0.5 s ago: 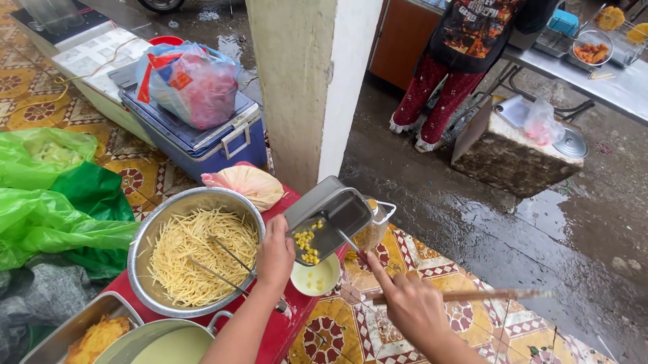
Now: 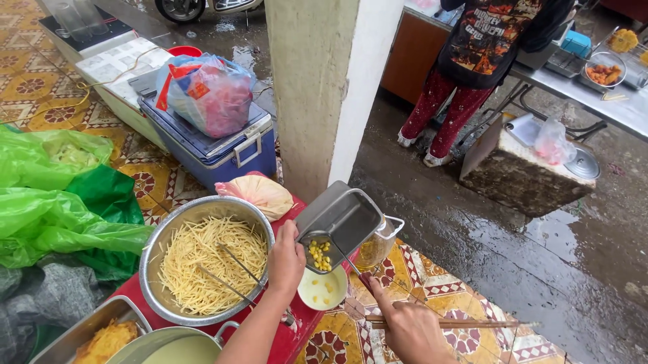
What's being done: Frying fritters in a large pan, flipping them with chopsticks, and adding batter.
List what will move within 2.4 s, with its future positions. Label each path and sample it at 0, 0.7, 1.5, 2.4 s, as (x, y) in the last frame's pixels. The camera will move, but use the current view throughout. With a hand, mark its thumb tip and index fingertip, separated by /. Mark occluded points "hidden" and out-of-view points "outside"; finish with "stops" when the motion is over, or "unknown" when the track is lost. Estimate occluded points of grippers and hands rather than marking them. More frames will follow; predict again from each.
rectangular metal tray: (336, 224) (333, 235) (334, 235) (294, 223)
metal ladle with dark red handle: (350, 263) (352, 270) (352, 286) (352, 242)
long wooden chopsticks: (453, 324) (469, 339) (488, 343) (416, 289)
left hand: (295, 246)/(295, 237) (295, 256)/(295, 241) (298, 254)/(296, 232) (262, 261)/(251, 258)
right hand: (401, 317)/(372, 278) (388, 333)/(383, 291) (384, 355)/(386, 303) (406, 302)/(386, 272)

